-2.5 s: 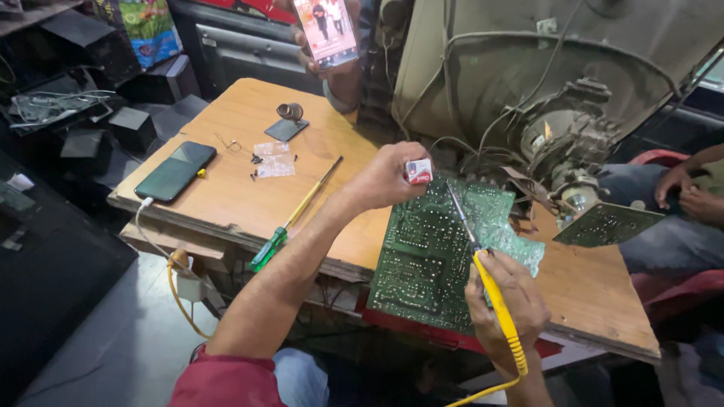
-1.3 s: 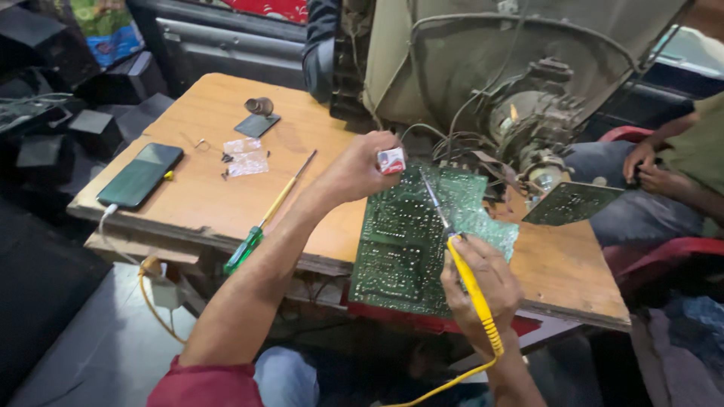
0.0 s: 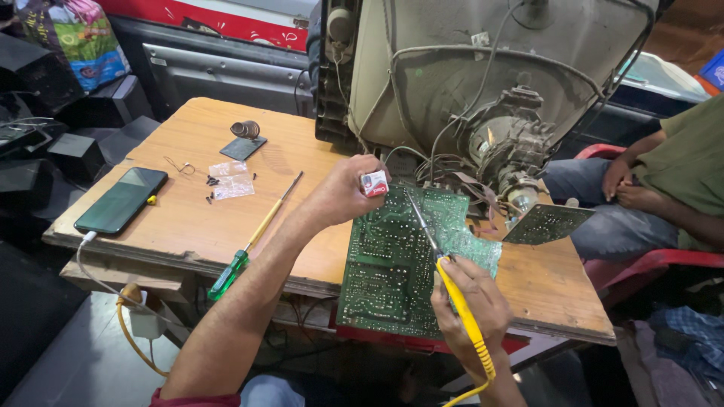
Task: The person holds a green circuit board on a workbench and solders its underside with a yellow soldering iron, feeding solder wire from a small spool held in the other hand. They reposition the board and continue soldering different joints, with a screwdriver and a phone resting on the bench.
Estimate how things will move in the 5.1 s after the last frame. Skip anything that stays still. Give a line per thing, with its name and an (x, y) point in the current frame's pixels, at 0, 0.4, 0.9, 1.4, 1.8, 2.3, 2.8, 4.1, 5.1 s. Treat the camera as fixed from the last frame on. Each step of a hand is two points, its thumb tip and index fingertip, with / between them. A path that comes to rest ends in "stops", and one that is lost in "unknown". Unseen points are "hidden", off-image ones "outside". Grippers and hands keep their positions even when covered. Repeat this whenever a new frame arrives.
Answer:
yellow soldering iron: (448, 280) (448, 281) (445, 276) (447, 278) (465, 288) (576, 380) (576, 395) outside (449, 404)
red and white solder wire box: (374, 183) (374, 184) (376, 184) (373, 183) (374, 184) (365, 190) (340, 239) outside (389, 406)
left hand: (384, 194)/(383, 184) (385, 194)/(384, 183) (385, 195)/(385, 184) (384, 195)/(384, 183) (383, 195)/(381, 185) (372, 201)/(373, 189) (353, 242)/(352, 229) outside outside/(418, 401)
right hand: (441, 281)/(447, 261) (442, 279)/(447, 260) (439, 277)/(444, 257) (442, 279)/(447, 259) (456, 283)/(465, 266) (588, 384)/(577, 366) (591, 402)/(573, 385) outside outside

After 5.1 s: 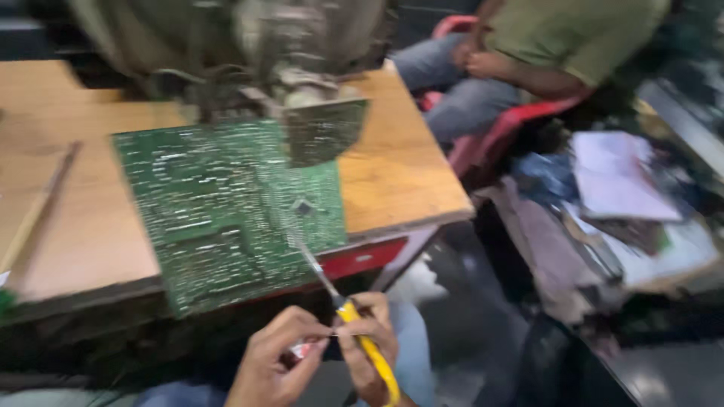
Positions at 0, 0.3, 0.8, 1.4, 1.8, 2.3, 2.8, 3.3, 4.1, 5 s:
yellow soldering iron: (355, 322) (351, 313) (360, 298) (422, 288) (434, 290) (443, 292) (431, 298) (405, 290) (388, 286) (386, 283)
red and white solder wire box: (299, 352) (297, 338) (295, 335) (245, 291) (260, 285) (284, 275) (251, 295) (265, 275) (273, 266) (271, 262)
large green circuit board: (238, 209) (238, 209) (238, 209) (228, 195) (232, 194) (230, 196) (232, 196) stops
left hand: (324, 344)/(326, 334) (319, 331)/(322, 319) (320, 327)/(316, 317) (271, 272)/(262, 270) (278, 269)/(272, 263) (299, 260)/(291, 257) (265, 275)/(257, 279) (277, 259)/(267, 263) (280, 250)/(271, 256) (280, 243)/(270, 247)
right hand: (342, 335)/(344, 332) (339, 323)/(341, 320) (350, 309)/(350, 309) (420, 293)/(422, 275) (429, 292)/(433, 273) (443, 294)/(436, 278) (433, 300)/(423, 286) (403, 292)/(397, 275) (383, 286)/(380, 270) (383, 284)/(381, 268)

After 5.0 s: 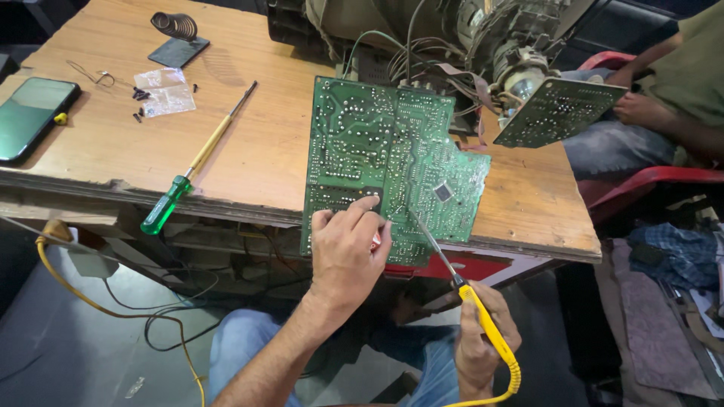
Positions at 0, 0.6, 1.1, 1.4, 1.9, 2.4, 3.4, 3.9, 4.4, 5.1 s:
yellow soldering iron: (473, 302) (472, 299) (464, 301) (462, 301) (463, 302) (463, 302) (462, 299) (465, 299) (461, 313) (457, 316)
red and white solder wire box: (376, 241) (378, 239) (379, 239) (380, 238) (380, 240) (379, 241) (377, 242) (378, 242) (360, 245) (333, 237)
large green circuit board: (385, 171) (385, 172) (385, 171) (385, 171) (386, 172) (386, 172) (386, 171) (385, 170) (371, 164) (353, 155)
left hand: (389, 226)/(380, 227) (389, 224)/(381, 224) (390, 225)/(383, 225) (390, 225)/(383, 224) (391, 225)/(383, 225) (389, 227)/(383, 226) (387, 230)/(380, 230) (388, 230)/(381, 231) (376, 233)/(370, 234) (354, 231)/(345, 233)
right hand: (469, 301)/(471, 285) (465, 299)/(471, 281) (456, 299)/(467, 280) (453, 299)/(465, 280) (453, 299)/(466, 282) (453, 299)/(464, 280) (450, 296)/(463, 278) (454, 297)/(466, 278) (455, 307)/(467, 294) (447, 312)/(461, 299)

